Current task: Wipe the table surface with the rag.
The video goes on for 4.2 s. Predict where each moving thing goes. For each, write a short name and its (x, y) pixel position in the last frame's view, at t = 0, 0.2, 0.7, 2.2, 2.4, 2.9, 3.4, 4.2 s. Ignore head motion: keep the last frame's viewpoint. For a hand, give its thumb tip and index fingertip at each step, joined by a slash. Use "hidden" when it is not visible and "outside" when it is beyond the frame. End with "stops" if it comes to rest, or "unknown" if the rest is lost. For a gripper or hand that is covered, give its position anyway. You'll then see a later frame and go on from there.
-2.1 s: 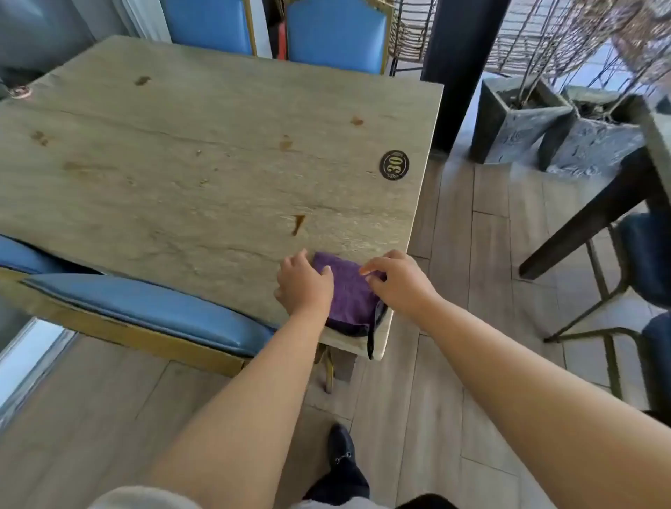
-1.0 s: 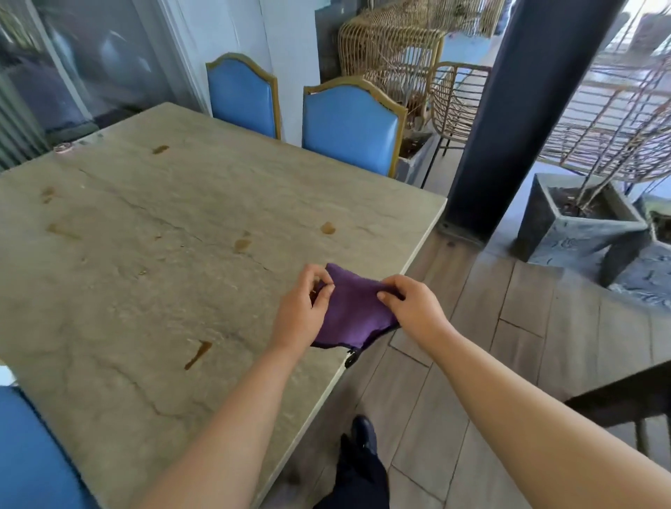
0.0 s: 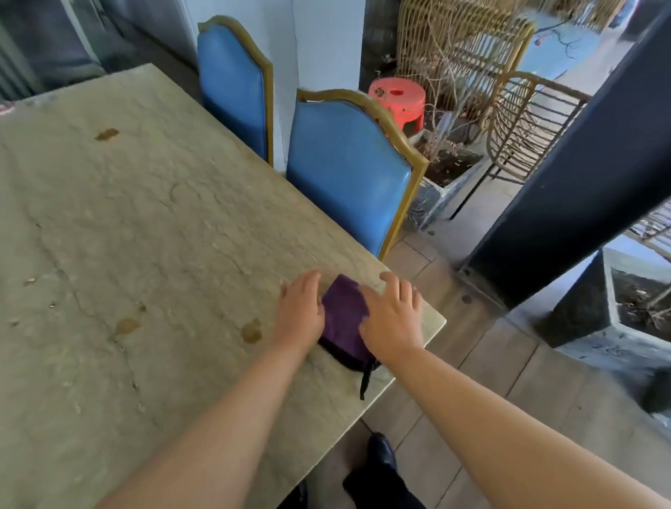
purple rag: (350, 320) (364, 315) (296, 326) (201, 352) (244, 283) (313, 310) (364, 323) (315, 290)
left hand: (316, 298)/(317, 270) (323, 295)/(312, 285) (218, 357)/(195, 343) (157, 396)/(114, 381) (162, 395)/(123, 378) (226, 371)/(205, 349) (291, 340)/(278, 322) (257, 314)/(239, 300)
right hand: (366, 315)/(362, 284) (331, 343)/(328, 303) (290, 357)/(262, 337) (203, 393)/(168, 383) (223, 302)/(211, 279) (296, 327)/(281, 300) (357, 348)/(335, 322) (298, 317)/(278, 297)

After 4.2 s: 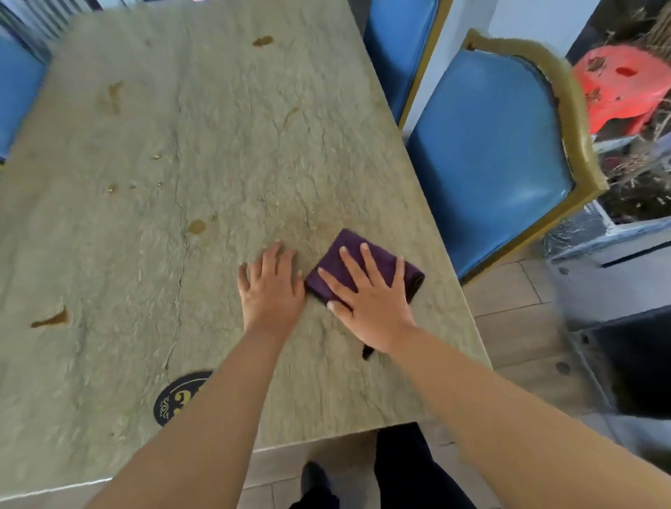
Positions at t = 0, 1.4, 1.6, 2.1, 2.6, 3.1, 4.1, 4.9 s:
purple rag: (364, 279) (297, 153) (290, 205) (348, 284) (402, 289) (403, 283) (408, 267) (348, 209)
left hand: (298, 273)/(290, 250) (278, 257)/(246, 237) (275, 256)/(238, 232) (273, 261)/(251, 240) (335, 315)/(314, 288) (334, 314)/(314, 286) (450, 259)/(414, 235) (381, 197)/(345, 179)
right hand: (331, 298)/(325, 267) (272, 167)/(267, 147) (278, 234)/(257, 213) (339, 323)/(316, 294) (380, 321)/(365, 284) (395, 308)/(370, 285) (423, 202)/(389, 195) (352, 142)/(331, 132)

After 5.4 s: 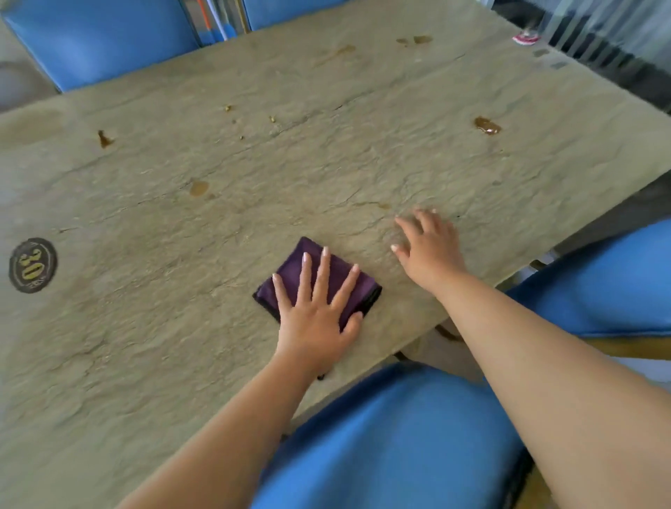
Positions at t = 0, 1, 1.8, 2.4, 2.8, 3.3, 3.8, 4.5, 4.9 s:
purple rag: (317, 292) (291, 227) (341, 230) (388, 253) (390, 247) (451, 254) (460, 228) (381, 154) (421, 189)
left hand: (360, 310)/(354, 264) (333, 213)/(305, 190) (377, 219)/(350, 195) (429, 239)/(400, 218) (322, 255)/(300, 250) (391, 223)/(364, 215) (383, 212)/(373, 198) (382, 205)/(340, 193) (382, 207)/(342, 190)
right hand: (396, 242)/(400, 216) (421, 210)/(409, 202) (428, 193)/(412, 177) (440, 199)/(420, 189) (375, 265)/(348, 237) (440, 279)/(411, 257) (442, 251)/(415, 230) (371, 170)/(348, 159) (418, 210)/(387, 202)

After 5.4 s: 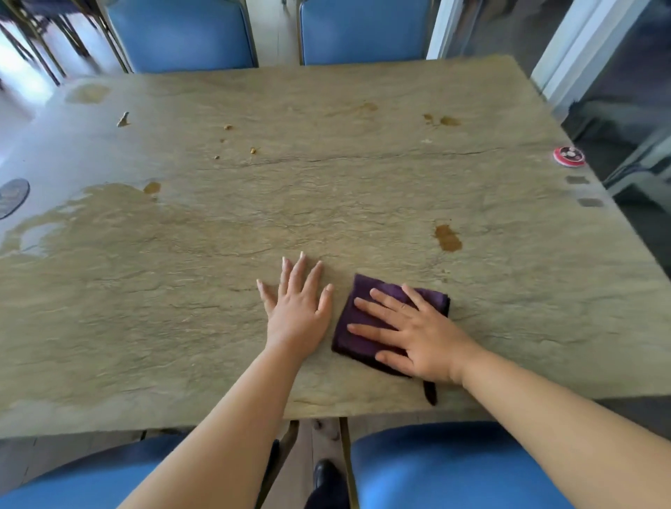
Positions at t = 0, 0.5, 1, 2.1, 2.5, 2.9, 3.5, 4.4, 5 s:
purple rag: (391, 325) (478, 298) (398, 218) (544, 316) (542, 306) (519, 213) (530, 272) (582, 241) (604, 268)
left hand: (328, 283)/(318, 258) (389, 272)/(379, 246) (386, 270)/(348, 245) (464, 283)/(453, 254) (469, 285)/(456, 251) (470, 285)/(457, 248) (574, 293)/(545, 253) (615, 267)/(617, 240) (634, 298)/(641, 270)
right hand: (378, 352)/(354, 324) (455, 318)/(438, 285) (379, 231)/(362, 211) (532, 346)/(505, 311) (513, 330)/(496, 295) (484, 210)/(485, 191) (625, 294)/(615, 272) outside outside

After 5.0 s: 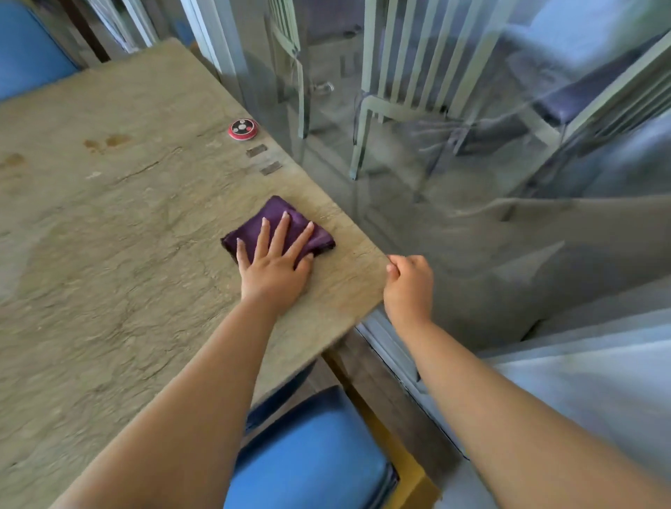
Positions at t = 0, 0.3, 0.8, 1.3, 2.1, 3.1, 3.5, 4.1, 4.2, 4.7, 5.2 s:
purple rag: (278, 238) (333, 272) (341, 250) (235, 314) (93, 427) outside outside outside outside outside outside
left hand: (310, 252)/(309, 222) (359, 300)/(371, 268) (376, 270)/(378, 239) (271, 341)/(269, 298) outside outside outside outside outside outside outside
right hand: (394, 267)/(391, 258) (405, 280)/(400, 255) (413, 287)/(399, 259) (317, 291)/(300, 258) (52, 501)/(29, 449) outside outside outside outside outside outside

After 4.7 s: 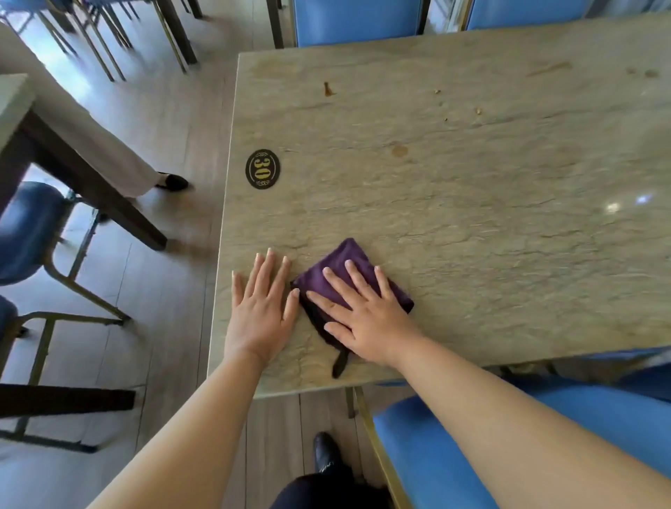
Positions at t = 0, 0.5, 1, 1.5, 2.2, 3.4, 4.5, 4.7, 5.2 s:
purple rag: (351, 295) (349, 253) (281, 275) (348, 176) (341, 165) (397, 150) (357, 115) (299, 114) (319, 99)
left hand: (294, 288)/(283, 254) (289, 291)/(284, 256) (249, 216)/(271, 197) (281, 159)/(294, 143) (313, 129)/(332, 116) (390, 169)/(420, 165) (347, 133)/(379, 127) (279, 129)/(311, 129) (308, 114)/(337, 108)
right hand: (326, 322)/(310, 289) (317, 258)/(323, 227) (245, 270)/(268, 244) (320, 162)/(342, 148) (318, 151)/(345, 139) (418, 193)/(449, 189) (317, 158)/(347, 147) (306, 152)/(333, 149) (305, 143)/(327, 145)

